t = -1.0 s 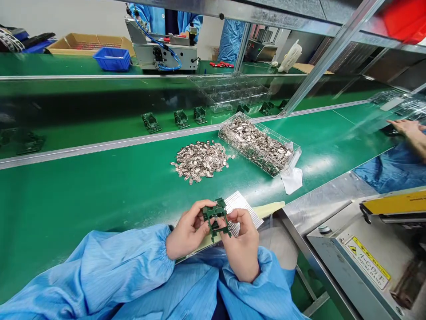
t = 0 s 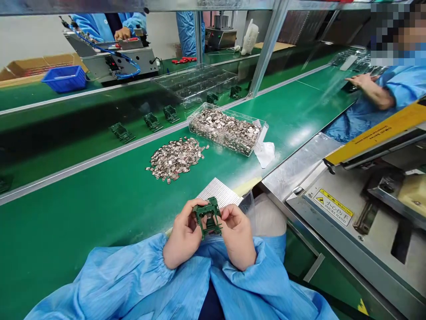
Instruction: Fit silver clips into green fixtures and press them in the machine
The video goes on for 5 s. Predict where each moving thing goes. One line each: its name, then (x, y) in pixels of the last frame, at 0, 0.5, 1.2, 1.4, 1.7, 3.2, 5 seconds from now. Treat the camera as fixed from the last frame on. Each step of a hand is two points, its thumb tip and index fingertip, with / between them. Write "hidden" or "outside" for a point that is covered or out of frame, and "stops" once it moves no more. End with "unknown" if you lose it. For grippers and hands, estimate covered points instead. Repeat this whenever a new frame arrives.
green plastic fixture: (208, 218) (229, 198) (231, 183) (230, 182) (232, 184) outside hidden
green plastic fixture: hidden hidden hidden hidden hidden outside (112, 137)
left hand: (208, 218)/(207, 206) (231, 203)/(230, 189) (235, 186)/(228, 176) (233, 184)/(227, 175) (232, 188)/(231, 177) outside (115, 137)/(99, 133)
right hand: (212, 216)/(224, 221) (251, 210)/(245, 211) (231, 210)/(230, 223) (234, 214)/(234, 220) (240, 193)/(237, 193) outside (264, 179)/(263, 174)

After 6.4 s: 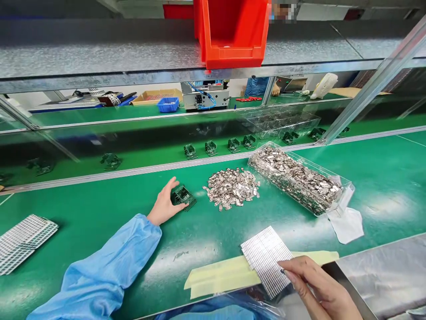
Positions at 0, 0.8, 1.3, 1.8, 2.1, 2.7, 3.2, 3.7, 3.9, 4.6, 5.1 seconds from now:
green plastic fixture: (182, 197) (198, 199) (252, 244) (260, 259) (263, 263) (262, 265) (261, 265) (261, 272) (266, 283) (299, 249) (298, 249)
small silver clip: (282, 270) (271, 274) (260, 268) hidden hidden hidden hidden hidden hidden hidden hidden
left hand: (186, 202)/(177, 179) (201, 213)/(194, 192) (253, 264)/(247, 231) (255, 266)/(257, 245) (251, 263)/(255, 249) (256, 266)/(256, 250) (257, 263)/(255, 248) (256, 273)/(257, 255) (260, 282)/(262, 264) (307, 259)/(291, 239) (303, 256)/(291, 236)
right hand: (288, 276)/(279, 268) (278, 282)/(275, 272) (270, 270)/(275, 264) (270, 276)/(270, 264) (269, 270)/(271, 264) (268, 267)/(276, 265) (267, 266)/(274, 269) (266, 274)/(282, 291) (271, 284)/(287, 301) (301, 278)/(288, 290) (296, 283)/(287, 295)

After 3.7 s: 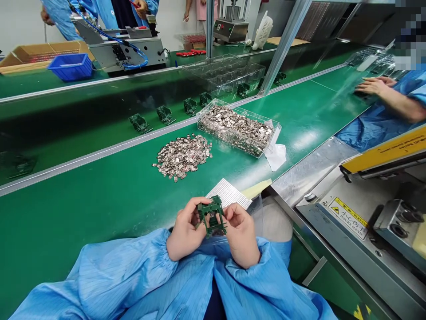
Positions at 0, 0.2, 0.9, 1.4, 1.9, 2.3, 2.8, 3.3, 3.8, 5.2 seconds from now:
green plastic fixture: hidden hidden hidden hidden hidden hidden hidden hidden outside (324, 225)
green plastic fixture: (212, 216) (216, 221) (239, 185) (239, 186) (236, 184) (240, 190) (242, 192) (243, 195) outside hidden
left hand: (211, 218)/(210, 204) (215, 223)/(215, 209) (247, 191)/(237, 180) (245, 190)/(237, 179) (240, 188)/(233, 177) (239, 193)/(235, 180) (238, 197)/(237, 183) (239, 200)/(238, 186) (396, 278)/outside (327, 230)/(331, 210)
right hand: (215, 216)/(230, 221) (219, 221)/(234, 226) (246, 206)/(240, 217) (245, 210)/(241, 221) (242, 223)/(240, 225) (253, 200)/(251, 199) (243, 194)/(242, 195) (253, 198)/(251, 197) outside unknown

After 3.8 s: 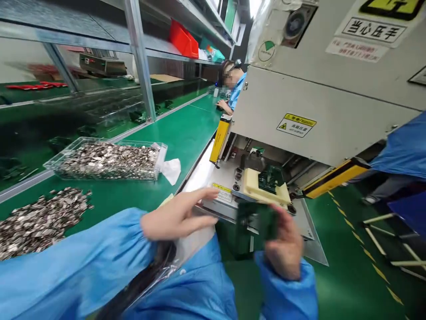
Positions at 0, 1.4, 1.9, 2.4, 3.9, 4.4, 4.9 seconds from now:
green plastic fixture: (270, 180) (205, 207) (163, 197) outside outside stops
left hand: (214, 223)/(223, 194) (204, 210)/(208, 193) (146, 214)/(160, 184) outside unknown

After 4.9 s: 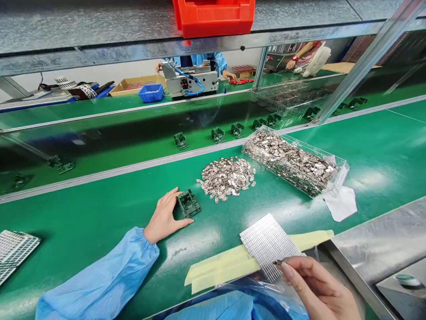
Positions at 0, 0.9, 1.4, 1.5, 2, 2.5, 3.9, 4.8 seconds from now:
green plastic fixture: (188, 204) (276, 262) (270, 261) (271, 262) (287, 279) (310, 244) (308, 245) hidden
left hand: (190, 219)/(184, 193) (272, 277)/(269, 245) (261, 258)/(263, 246) (262, 260)/(264, 247) (274, 272)/(275, 255) (301, 244)/(292, 224) (293, 246)/(296, 231) unknown
right hand: (283, 273)/(280, 270) (277, 262)/(276, 267) (274, 262)/(272, 265) (273, 261)/(273, 267) (301, 283)/(294, 285) (298, 260)/(285, 270) (300, 244)/(297, 247) unknown

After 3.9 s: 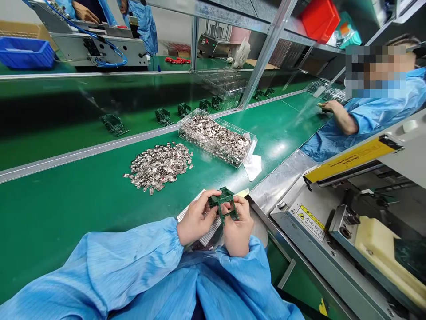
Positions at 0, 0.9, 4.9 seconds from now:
green plastic fixture: (224, 204) outside hidden
left hand: (218, 208)/(221, 196) (385, 270)/(389, 236) (93, 210)/(60, 195)
right hand: (223, 204)/(222, 207) outside unknown

